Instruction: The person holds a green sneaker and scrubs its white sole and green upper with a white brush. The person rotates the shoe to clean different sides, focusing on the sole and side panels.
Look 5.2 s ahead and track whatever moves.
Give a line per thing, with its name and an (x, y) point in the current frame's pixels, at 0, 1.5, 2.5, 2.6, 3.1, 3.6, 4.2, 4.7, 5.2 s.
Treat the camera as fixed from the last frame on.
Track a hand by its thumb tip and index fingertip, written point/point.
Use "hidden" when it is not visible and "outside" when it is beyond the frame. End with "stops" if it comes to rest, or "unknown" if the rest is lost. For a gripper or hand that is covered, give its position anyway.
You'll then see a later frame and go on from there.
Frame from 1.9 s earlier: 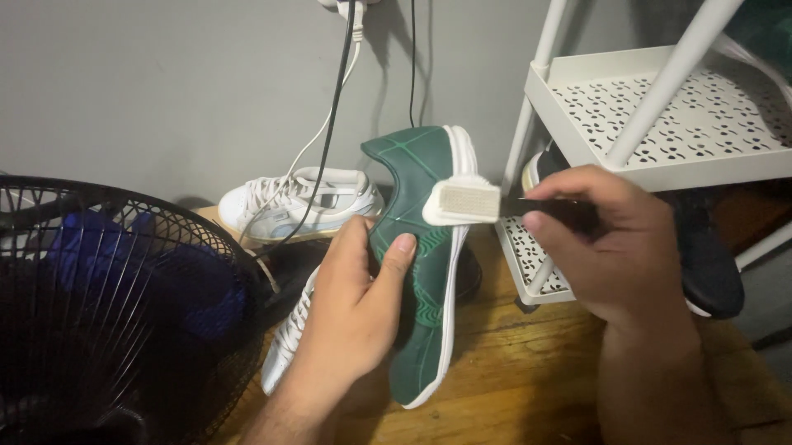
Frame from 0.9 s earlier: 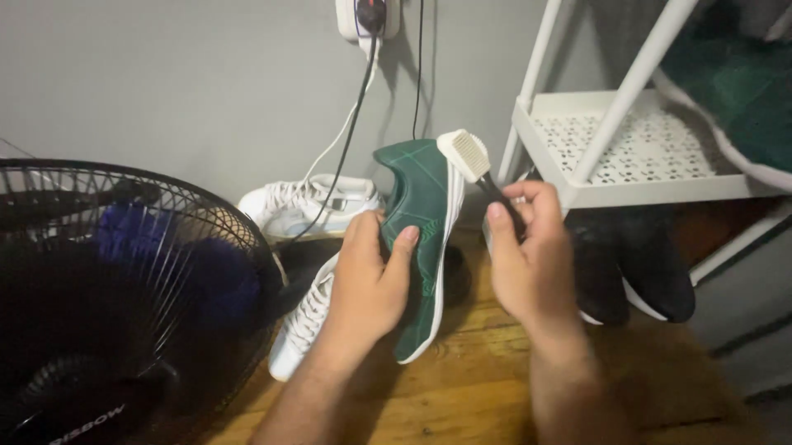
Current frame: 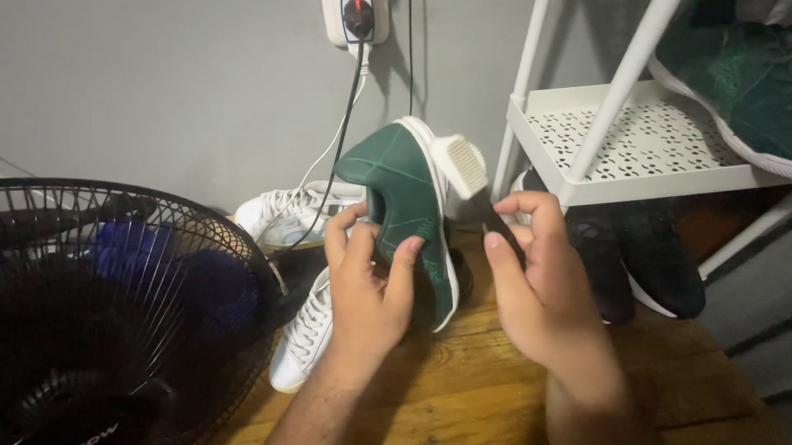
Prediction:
green sneaker with white sole: (411, 213) (434, 254) (428, 256) (416, 251) (431, 283) (435, 289) (434, 292) stops
white brush with black handle: (479, 194) (467, 201) (511, 203) (499, 210) (471, 239) (496, 202) (510, 197) (504, 192) (497, 234)
left hand: (410, 242)/(392, 244) (444, 274)/(447, 240) (454, 269)/(357, 185) (439, 253)/(336, 182) (431, 248)/(359, 181) (443, 255)/(374, 185) (448, 261)/(380, 186) stops
right hand: (496, 238)/(501, 213) (458, 252)/(470, 210) (504, 225)/(477, 197) (509, 223)/(496, 251) (510, 244)/(507, 239) (534, 213)/(531, 207) (549, 204)/(548, 203) (538, 204)/(535, 201) (526, 224)/(528, 227)

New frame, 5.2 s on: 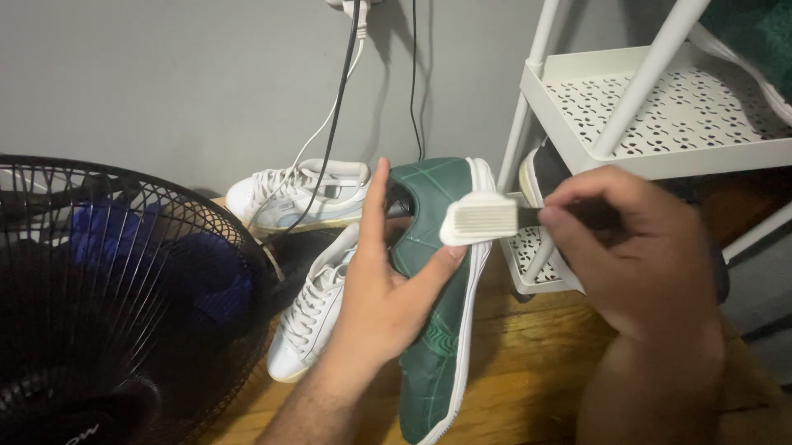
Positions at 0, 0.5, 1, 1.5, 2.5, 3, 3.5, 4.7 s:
green sneaker with white sole: (442, 287) (444, 284) (450, 267) (457, 253) (468, 249) (466, 247) (476, 254) (467, 249)
white brush with black handle: (515, 218) (533, 169) (548, 174) (566, 193) (577, 208) (577, 195) (554, 188) (563, 196)
left hand: (458, 249)/(383, 162) (462, 250)/(388, 159) (473, 262)/(388, 163) (480, 275)/(392, 166) (474, 299)/(456, 216) (475, 297)/(447, 216) (481, 305)/(456, 221) (477, 296)/(448, 219)
right hand: (548, 207)/(551, 210) (574, 175)/(574, 178) (587, 173)/(589, 177) (601, 176)/(613, 194) (611, 163)/(615, 201) (617, 153)/(625, 197) (602, 151)/(619, 185) (602, 156)/(615, 203)

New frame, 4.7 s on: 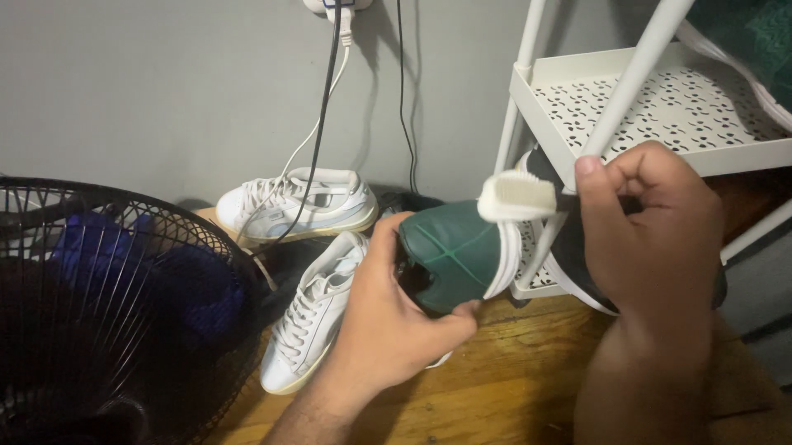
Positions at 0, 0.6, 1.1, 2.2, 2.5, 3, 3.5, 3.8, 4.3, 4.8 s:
green sneaker with white sole: (455, 257) (456, 259) (439, 275) (446, 290) (444, 288) (440, 298) (430, 293) (426, 284) (430, 282) (434, 261)
white brush with black handle: (553, 200) (558, 204) (533, 230) (526, 220) (518, 216) (499, 254) (483, 255) (478, 211) (524, 196) (536, 184)
left hand: (466, 306)/(437, 227) (465, 308)/(436, 225) (457, 274)/(416, 223) (438, 253)/(406, 214) (432, 248)/(402, 220) (425, 240)/(398, 213) (410, 231)/(385, 210) (410, 233)/(381, 209) (432, 259)/(418, 215) (442, 292)/(420, 208)
right hand: (592, 159)/(606, 208) (595, 161)/(615, 216) (557, 180)/(585, 219) (579, 165)/(598, 204) (567, 164)/(587, 205) (513, 209)/(551, 242) (501, 264)/(514, 248) (511, 229)/(508, 223) (553, 207)/(549, 197) (574, 202)/(567, 183)

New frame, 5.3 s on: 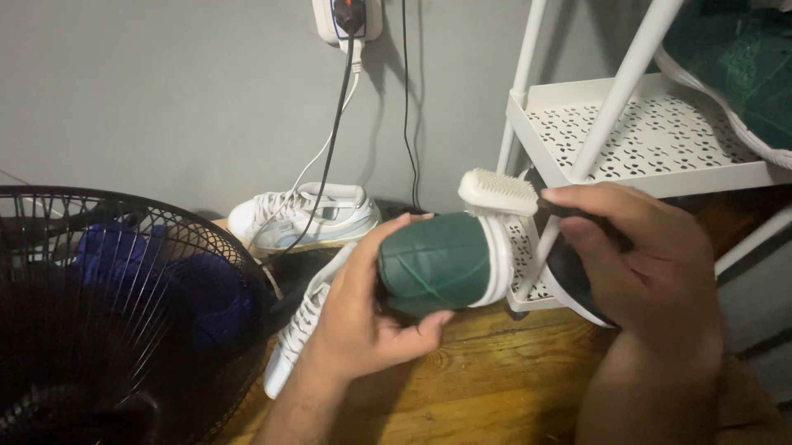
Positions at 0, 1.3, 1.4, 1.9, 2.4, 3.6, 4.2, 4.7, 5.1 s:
green sneaker with white sole: (439, 265) (428, 259) (428, 259) (441, 253) (422, 236) (397, 229) (420, 233) (425, 233) (427, 234)
white brush with black handle: (535, 203) (530, 232) (525, 202) (520, 204) (514, 200) (504, 184) (511, 185) (513, 192) (513, 197)
left hand: (446, 315)/(409, 219) (458, 305)/(381, 219) (456, 302)/(378, 216) (454, 290)/(382, 213) (446, 275)/(357, 202) (424, 274)/(336, 200) (436, 274)/(365, 205) (436, 276)/(373, 201) (436, 278)/(374, 200)
right hand: (568, 217)/(555, 196) (565, 237)/(547, 225) (560, 216)/(541, 200) (553, 218)/(537, 198) (542, 221)/(527, 196) (531, 210)/(517, 185) (539, 210)/(524, 190) (542, 212)/(530, 193) (541, 218)/(531, 198)

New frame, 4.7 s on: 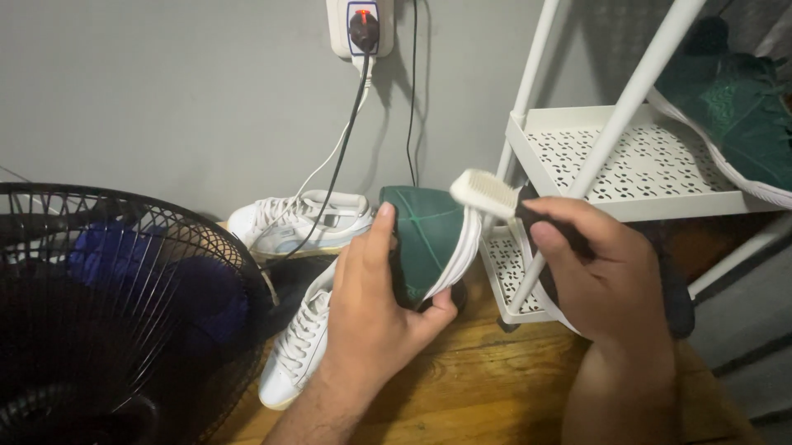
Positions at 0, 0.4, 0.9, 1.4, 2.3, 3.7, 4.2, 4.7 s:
green sneaker with white sole: (429, 242) (432, 244) (431, 244) (430, 244) (431, 244) (433, 244) (462, 266) (500, 302)
white brush with black handle: (514, 206) (513, 212) (513, 207) (514, 209) (514, 206) (520, 213) (570, 205) (517, 180)
left hand: (437, 285)/(383, 210) (437, 286)/(384, 209) (435, 285)/(385, 207) (436, 287)/(382, 207) (437, 286)/(384, 210) (439, 287)/(385, 211) (463, 312)/(424, 270) (452, 326)/(451, 353)
right hand: (541, 226)/(529, 208) (540, 232)/(529, 213) (540, 227)/(528, 212) (540, 226)/(527, 214) (538, 225)/(528, 217) (541, 230)/(531, 226) (576, 216)/(560, 251) (492, 241)/(494, 229)

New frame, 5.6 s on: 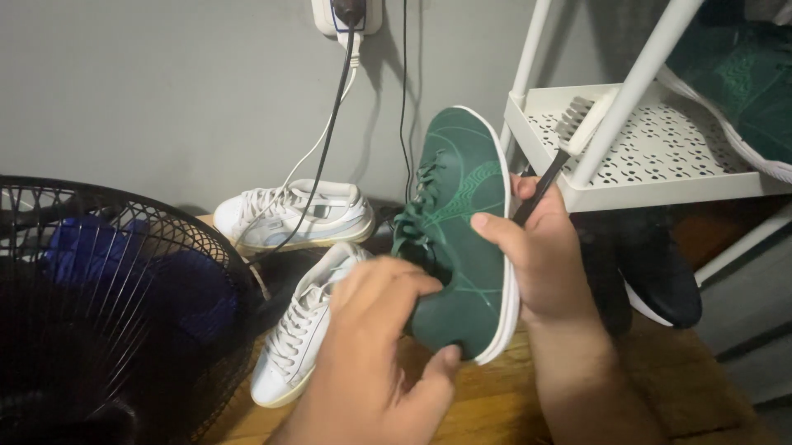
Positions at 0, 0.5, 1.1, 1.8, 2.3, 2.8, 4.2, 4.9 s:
green sneaker with white sole: (463, 232) (441, 224) (391, 192) (393, 209) (390, 211) (392, 212) stops
white brush with black handle: (563, 155) (543, 160) (472, 239) (471, 229) (465, 261) (459, 287) (464, 271) (467, 235)
left hand: (449, 361)/(442, 298) (412, 273)/(437, 250) (348, 251)/(364, 229) (356, 245)/(371, 227) (350, 244)/(367, 224) (352, 242)/(370, 224) stops
right hand: (481, 219)/(523, 199) (468, 210)/(492, 180) (494, 247)/(508, 272) (489, 235)/(498, 255) (481, 258)/(491, 274) (474, 279)/(484, 290) (481, 269)/(491, 282) (490, 242)/(505, 269)

